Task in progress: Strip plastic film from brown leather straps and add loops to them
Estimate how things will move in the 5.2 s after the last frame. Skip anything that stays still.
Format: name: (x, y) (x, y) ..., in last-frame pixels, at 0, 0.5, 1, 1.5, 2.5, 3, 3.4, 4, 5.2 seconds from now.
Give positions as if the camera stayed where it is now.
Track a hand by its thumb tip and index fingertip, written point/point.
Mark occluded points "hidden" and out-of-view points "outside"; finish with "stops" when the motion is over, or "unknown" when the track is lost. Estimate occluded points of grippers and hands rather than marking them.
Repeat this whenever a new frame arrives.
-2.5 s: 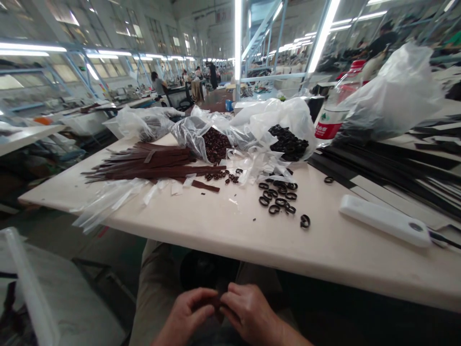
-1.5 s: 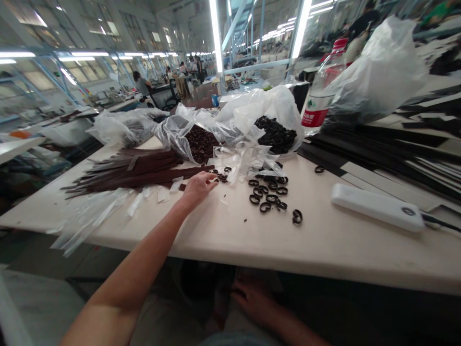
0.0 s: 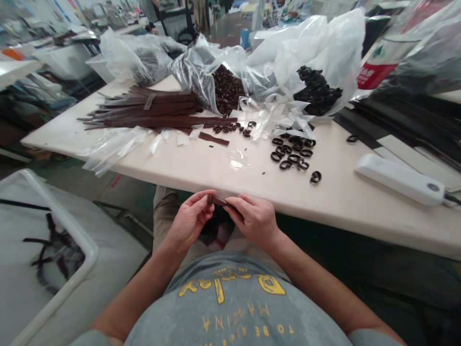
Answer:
brown leather strap: (224, 204) (226, 208) (225, 212) (219, 213) (208, 219) (205, 209) (243, 186) (248, 237) (236, 222)
small brown loop: (210, 200) (217, 204) (216, 209) (223, 214) (217, 224) (215, 213) hidden hidden hidden
left hand: (210, 197)/(211, 193) (218, 210)/(219, 200) (214, 210)/(214, 204) (220, 220)/(221, 212) (213, 227)/(213, 218) (225, 229)/(224, 206) unknown
right hand: (227, 207)/(227, 207) (228, 210)/(226, 212) (223, 218)/(225, 214) (219, 223)/(225, 224) (221, 236)/(223, 237) (218, 221)/(218, 227) (226, 203)/(220, 204) (247, 253)/(240, 261) (235, 221)/(233, 227)

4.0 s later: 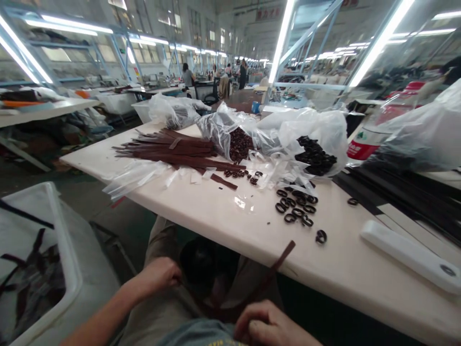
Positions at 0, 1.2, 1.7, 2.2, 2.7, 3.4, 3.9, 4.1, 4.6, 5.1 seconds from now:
brown leather strap: (249, 298) (235, 274) (235, 269) (235, 268) hidden hidden hidden hidden hidden hidden
clear plastic film sleeve: hidden hidden hidden (162, 177) (174, 175) (196, 143) (198, 135) (202, 125) (219, 142) (209, 222)
left hand: (176, 282)/(180, 287) (223, 217)/(226, 210) (175, 180)/(172, 177) (178, 178)/(176, 184) (175, 182)/(178, 180) (197, 98)/(195, 92) (206, 70)/(204, 67) (206, 35)/(207, 27) (198, 128)/(192, 123) (192, 258)/(187, 239)
right hand: (247, 322)/(238, 332) (235, 273)/(232, 281) (236, 266)/(233, 278) stops

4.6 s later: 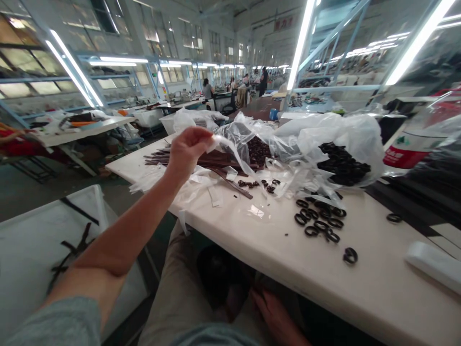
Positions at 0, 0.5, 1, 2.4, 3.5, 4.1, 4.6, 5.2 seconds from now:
brown leather strap: hidden hidden (220, 273) (226, 280) (153, 288) (181, 283) (161, 275) (196, 296)
clear plastic film sleeve: (234, 154) (225, 229) (225, 244) (207, 233) (115, 256) (174, 256) (47, 285) (175, 279)
left hand: (215, 142)/(210, 138) (208, 262)/(203, 243) (196, 288)/(196, 267) (213, 246)/(211, 251) (175, 295)/(178, 286) (168, 282)/(179, 282) (143, 274)/(146, 272) (183, 282)/(185, 285)
right hand: (253, 291)/(254, 305) (225, 258)/(219, 264) (203, 280)/(210, 299) (238, 307)/(243, 330) (186, 294)/(189, 306) (186, 294)/(188, 310) (193, 295)/(202, 310) (205, 299)/(212, 318)

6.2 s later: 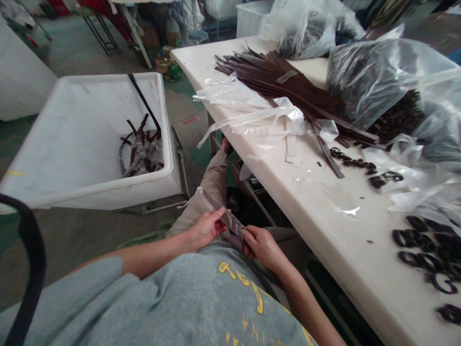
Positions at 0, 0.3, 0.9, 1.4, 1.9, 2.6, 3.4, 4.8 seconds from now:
brown leather strap: (232, 225) (231, 223) (239, 236) (234, 218) (231, 215) (232, 215) (234, 216) (242, 225)
clear plastic film sleeve: (218, 210) (217, 208) (216, 210) (220, 196) (220, 193) (222, 199) (229, 205) (248, 233)
left hand: (223, 209)/(229, 212) (224, 206)/(227, 207) (192, 176)/(192, 181) (215, 196)/(217, 200) (233, 209)/(234, 212) (235, 212)/(237, 213) (233, 202)/(237, 204) (235, 196)/(244, 206)
right hand: (241, 230)/(244, 244) (240, 232)/(243, 246) (255, 249)/(260, 264) (246, 235)/(248, 248) (240, 226)/(240, 238) (240, 227)/(239, 237) (242, 232)/(239, 236) (271, 262)/(272, 272)

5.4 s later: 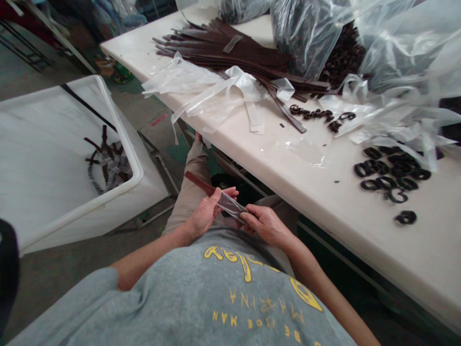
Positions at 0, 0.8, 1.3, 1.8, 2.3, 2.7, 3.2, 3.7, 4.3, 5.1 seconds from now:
brown leather strap: (223, 201) (227, 204) (230, 207) (236, 206) (238, 209) (240, 203) (240, 210) (254, 210) (266, 208) (290, 203)
clear plastic film sleeve: (232, 206) (236, 210) (238, 212) (246, 212) hidden hidden hidden hidden hidden hidden
small brown loop: hidden hidden hidden hidden hidden hidden hidden hidden (299, 112) (271, 166)
left hand: (219, 187)/(233, 190) (219, 194)/(217, 192) (228, 207)/(228, 193) (227, 200)/(224, 196) (227, 202)/(222, 198) (240, 204)/(236, 197) (238, 214)/(242, 208) (258, 198)/(261, 198) (298, 111)/(301, 116) (273, 171)/(269, 159)
right hand: (241, 214)/(244, 225) (248, 224)/(240, 219) (249, 215)/(252, 229) (250, 215)/(246, 208) (252, 215)/(250, 218) (239, 207)/(237, 205) (243, 211)/(241, 215) (256, 215)/(255, 218) (255, 215)/(253, 213) (292, 208)/(290, 211)

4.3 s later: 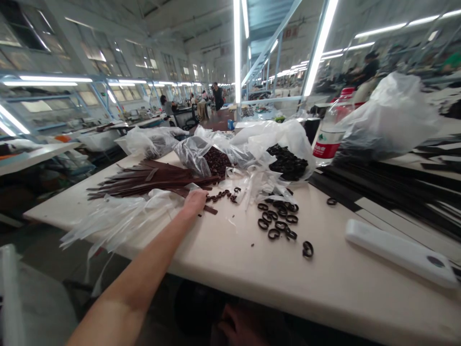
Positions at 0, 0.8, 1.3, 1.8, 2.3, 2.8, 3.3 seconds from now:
brown leather strap: (210, 317) (211, 304) (198, 318) (189, 328) (181, 339) (185, 341) outside
small brown loop: (207, 198) (183, 269) (186, 313) (181, 329) (186, 341) (181, 342) outside
left hand: (207, 198)/(211, 200) (182, 276)/(183, 261) (184, 324)/(188, 300) (175, 332)/(180, 319) outside/(187, 336) outside/(174, 332) outside/(182, 340)
right hand: (225, 325)/(222, 323) (213, 310)/(215, 315) (191, 322)/(195, 329) (187, 340)/(191, 332) outside outside outside

